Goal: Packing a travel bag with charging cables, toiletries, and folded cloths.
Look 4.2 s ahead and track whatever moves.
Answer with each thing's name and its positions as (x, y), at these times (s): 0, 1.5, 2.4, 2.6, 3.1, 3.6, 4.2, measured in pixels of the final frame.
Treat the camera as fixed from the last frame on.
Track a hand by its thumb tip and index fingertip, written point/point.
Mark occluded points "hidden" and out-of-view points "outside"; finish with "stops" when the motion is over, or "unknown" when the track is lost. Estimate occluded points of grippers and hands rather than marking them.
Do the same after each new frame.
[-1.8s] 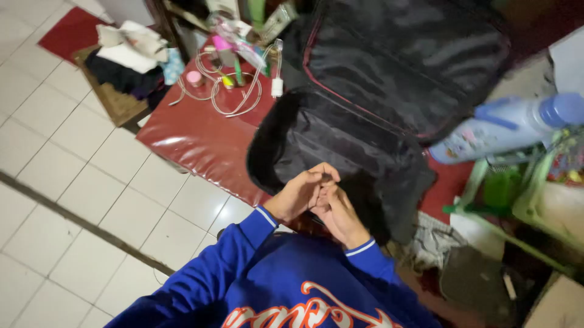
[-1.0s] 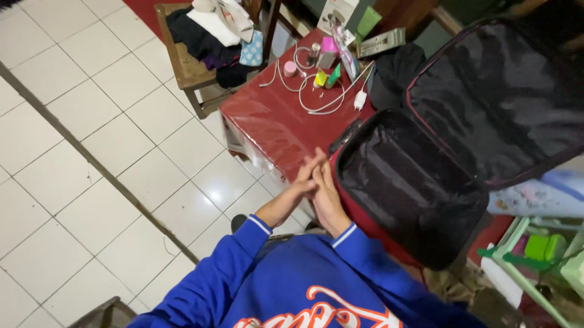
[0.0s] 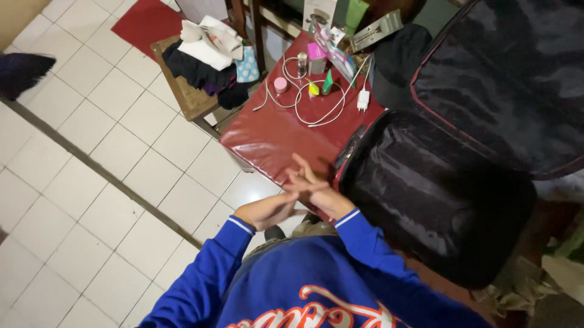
white charger with plug and cable: (339, 101) (335, 106) (321, 102) (315, 87) (310, 88) (299, 82) (312, 93)
left hand: (298, 196)/(325, 189) (290, 120)/(294, 125) (299, 90)/(308, 83) (293, 87)/(311, 74) (285, 82)/(305, 82) (265, 48)/(278, 48) (300, 62)/(307, 69)
right hand: (292, 176)/(292, 157) (341, 118)/(330, 124) (316, 128)/(312, 130) (309, 128)/(314, 130) (311, 104)/(315, 102) (314, 112)/(315, 120) (315, 127)/(308, 144)

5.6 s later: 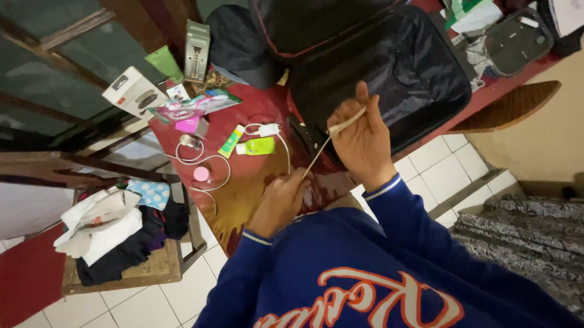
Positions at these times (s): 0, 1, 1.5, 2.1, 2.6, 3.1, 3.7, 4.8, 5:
white charger with plug and cable: (310, 159) (294, 155) (275, 170) (275, 200) (271, 178) (289, 171) (308, 179) (378, 85) (388, 70)
left hand: (306, 181)/(307, 174) (281, 186)/(284, 175) (270, 194)/(264, 186) (268, 199)/(269, 190) (269, 192)/(270, 196) (277, 202)/(278, 193) (300, 208)/(294, 199) (372, 80)/(371, 81) (379, 66)/(376, 65)
right hand: (378, 97)/(364, 85) (311, 134)/(281, 143) (272, 173)/(282, 174) (278, 195)/(300, 206) (284, 179)/(288, 202) (286, 174)/(269, 161) (300, 189)/(306, 195) (392, 91)/(379, 80) (398, 77)/(389, 57)

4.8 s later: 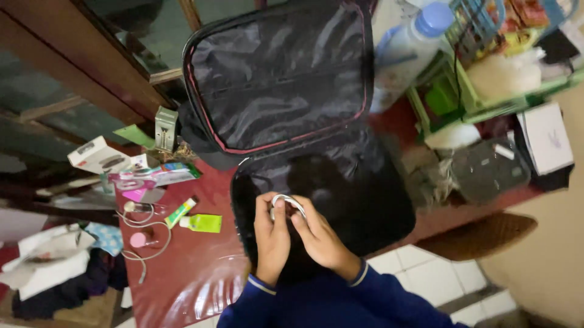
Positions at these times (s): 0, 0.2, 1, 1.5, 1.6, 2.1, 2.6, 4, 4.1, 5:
white charger with plug and cable: (287, 204) (306, 190) (314, 121) (254, 63) (249, 78) (275, 126) (256, 124) stops
white USB cable: (146, 235) (146, 235) (146, 235) (146, 235) (146, 235) (146, 235) (146, 235) (146, 235) (133, 232) (67, 238)
left hand: (279, 200)/(282, 198) (295, 185)/(298, 181) (268, 106)/(252, 78) (258, 107)/(255, 91) (259, 107)/(256, 87) (256, 112)/(253, 94) (250, 165)/(235, 143) (134, 266)/(125, 256) (134, 261)/(126, 257) (54, 251)/(42, 250)
right hand: (293, 216)/(287, 201) (309, 201)/(306, 179) (313, 128)/(315, 112) (259, 75)/(250, 49) (256, 84)/(243, 65) (263, 107)/(262, 117) (258, 99)/(255, 92) (177, 250)/(175, 247) (179, 254)/(176, 250) (175, 260)/(172, 258)

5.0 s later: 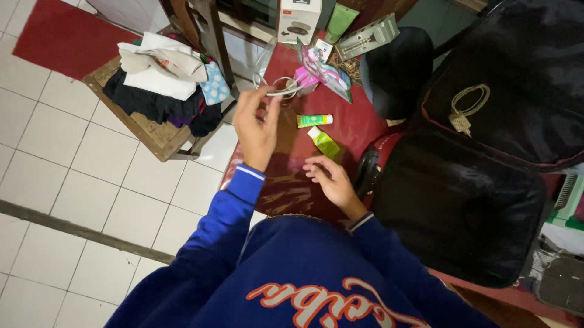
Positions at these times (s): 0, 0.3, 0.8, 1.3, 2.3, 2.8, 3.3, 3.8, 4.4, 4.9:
white USB cable: (277, 89) (276, 77) (267, 112) (298, 167) (375, 281) (427, 306) (419, 327) outside (432, 305) (391, 279)
left hand: (278, 98)/(272, 89) (271, 84)/(266, 78) (257, 117)/(255, 104) (318, 190)/(318, 195) (384, 307)/(391, 304) outside outside outside (418, 304)/(409, 298) (391, 301)/(385, 297)
right hand: (314, 168)/(307, 163) (317, 165)/(311, 161) (317, 160)/(311, 154) (335, 181)/(358, 141) (439, 322)/outside (460, 320)/(447, 310) outside outside outside (393, 283)/(372, 292)

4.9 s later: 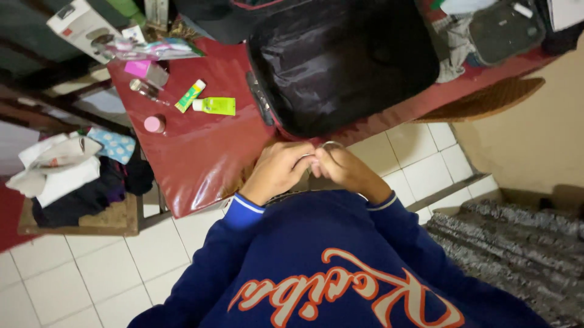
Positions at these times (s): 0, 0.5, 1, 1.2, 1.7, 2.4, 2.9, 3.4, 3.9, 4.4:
white USB cable: (325, 149) (281, 150) (254, 149) (263, 168) (340, 135) (399, 24) outside outside outside outside
left hand: (315, 160)/(313, 163) (270, 159)/(276, 167) (250, 179)/(248, 176) (259, 170)/(257, 168) (336, 123)/(340, 132) (385, 11)/(384, 14) outside outside outside outside
right hand: (319, 149)/(318, 171) (299, 114)/(318, 140) (245, 164)/(260, 163) (263, 164)/(286, 182) (332, 137)/(332, 155) (398, 23)/(393, 17) outside outside outside outside

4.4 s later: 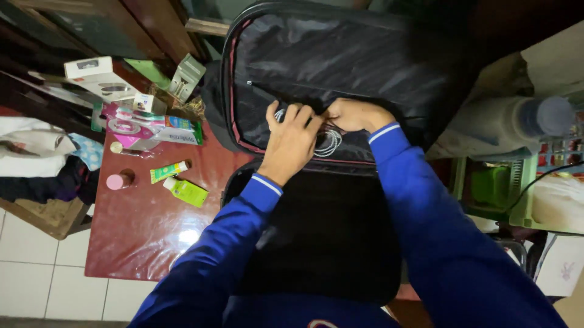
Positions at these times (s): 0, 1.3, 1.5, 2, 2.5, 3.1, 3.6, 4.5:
left hand: (316, 133)/(322, 118) (265, 272)/(253, 255) (250, 283)/(235, 268) outside outside outside (43, 321)/(7, 306) outside
right hand: (324, 125)/(323, 129) (286, 255)/(278, 238) (281, 263)/(274, 242) outside/(202, 301) outside outside/(73, 299) (80, 280)/(84, 239) outside

